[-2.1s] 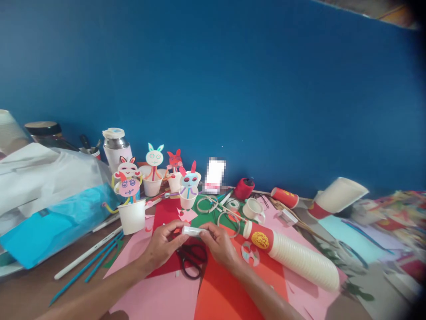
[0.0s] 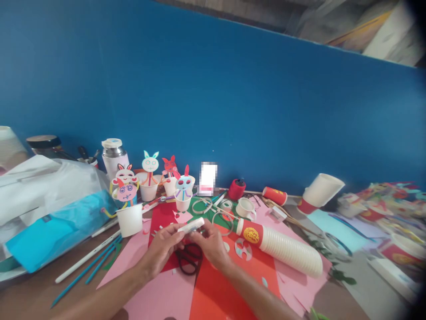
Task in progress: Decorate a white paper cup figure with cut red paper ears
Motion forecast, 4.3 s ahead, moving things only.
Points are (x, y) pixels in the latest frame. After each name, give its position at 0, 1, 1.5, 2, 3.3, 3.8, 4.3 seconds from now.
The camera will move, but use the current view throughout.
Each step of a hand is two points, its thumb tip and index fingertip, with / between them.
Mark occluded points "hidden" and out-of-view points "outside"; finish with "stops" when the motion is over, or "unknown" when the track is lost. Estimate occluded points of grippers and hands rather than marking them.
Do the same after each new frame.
white glue stick: (191, 226) (182, 229) stops
right hand: (192, 233)/(192, 229) (193, 232)/(189, 233) (189, 233)/(187, 239) (190, 235)/(187, 239) (187, 238)/(190, 238) (186, 240)/(191, 240) (188, 236)/(190, 243)

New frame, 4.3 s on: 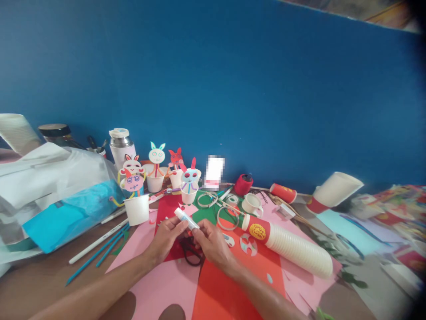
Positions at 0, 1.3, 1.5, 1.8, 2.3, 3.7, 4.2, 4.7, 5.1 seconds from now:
white glue stick: (186, 219) (185, 219) (185, 219) (185, 219) (185, 219) (203, 208) (211, 211) (203, 221) (201, 224)
left hand: (189, 222)/(193, 224) (188, 223)/(191, 226) (188, 223)/(191, 227) (188, 223)/(192, 228) (188, 224)/(192, 227) (189, 224)/(194, 220) (186, 220)/(188, 210) (188, 222)/(192, 217) (189, 223)/(194, 217)
right hand: (194, 228)/(195, 235) (196, 227)/(194, 236) (196, 227)/(193, 237) (198, 225)/(192, 239) (200, 224)/(194, 240) (215, 211)/(209, 215) (215, 209)/(214, 208) (204, 225)/(202, 218) (200, 230)/(199, 221)

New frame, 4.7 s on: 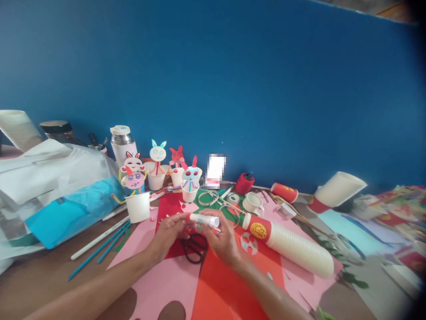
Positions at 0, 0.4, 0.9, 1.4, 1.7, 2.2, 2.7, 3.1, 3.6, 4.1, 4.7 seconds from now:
white glue stick: (204, 220) (202, 222) (202, 222) (203, 222) (203, 222) (202, 223) (203, 223) (203, 223) (208, 217) (207, 206) (186, 218)
right hand: (205, 224)/(203, 216) (201, 228)/(200, 219) (201, 229)/(200, 218) (202, 228)/(200, 218) (202, 228)/(200, 218) (202, 229)/(199, 219) (202, 229)/(199, 218) (202, 229)/(199, 219) (208, 222)/(205, 213) (212, 213)/(212, 208) (200, 221)/(190, 227)

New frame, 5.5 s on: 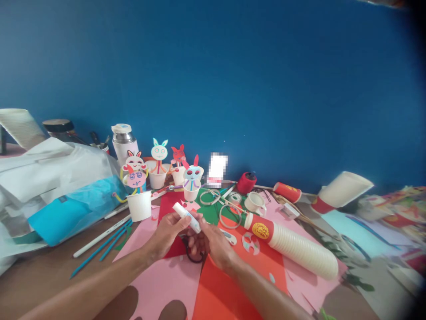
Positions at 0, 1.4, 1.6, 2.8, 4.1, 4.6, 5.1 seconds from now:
white glue stick: (186, 217) (187, 217) (187, 218) (188, 217) (188, 217) (188, 217) (182, 209)
left hand: (191, 218)/(200, 214) (190, 217)/(198, 216) (191, 218)/(200, 216) (189, 216)/(197, 215) (189, 217)/(198, 214) (190, 215)/(198, 213) (185, 207)/(192, 205)
right hand: (204, 217)/(190, 234) (197, 226)/(196, 230) (201, 219)/(192, 238) (195, 228)/(198, 230) (200, 221)/(195, 236) (201, 219)/(195, 237) (207, 214)/(201, 219)

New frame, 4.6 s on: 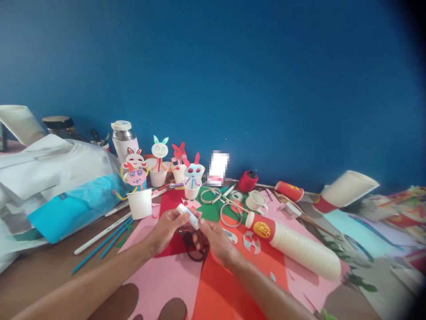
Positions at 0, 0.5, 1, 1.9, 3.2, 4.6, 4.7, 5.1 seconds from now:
white glue stick: (188, 216) (183, 208) (180, 209) (190, 222) (191, 224) (198, 219) (175, 207) (175, 207)
small red paper ear cutout: hidden (204, 221) (205, 219) (208, 216) (207, 217) (192, 235) (191, 237) (194, 231)
left hand: (190, 214)/(199, 212) (186, 206)/(192, 204) (187, 214)/(186, 214) (192, 231)/(194, 222) (195, 235)/(195, 224) (187, 250)/(206, 221) (187, 251)/(207, 222) (191, 237)/(201, 211)
right hand: (201, 218)/(195, 235) (208, 213)/(202, 217) (203, 226)/(201, 219) (207, 218)/(203, 213) (206, 218)/(202, 216) (197, 242)/(197, 247) (197, 245)/(196, 249) (200, 237)/(200, 240)

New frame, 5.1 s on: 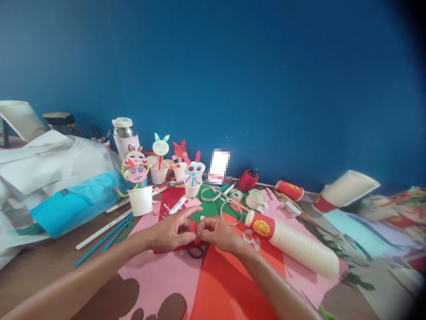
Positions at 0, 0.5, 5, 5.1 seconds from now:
white paper cup figure with pink face: (139, 191) (140, 192) (192, 250) (191, 250)
left hand: (191, 234)/(201, 208) (142, 185)/(143, 184) (196, 257)/(201, 261) unknown
right hand: (200, 234)/(200, 237) (200, 230)/(201, 233) (198, 221)/(201, 224) (198, 220)/(201, 224)

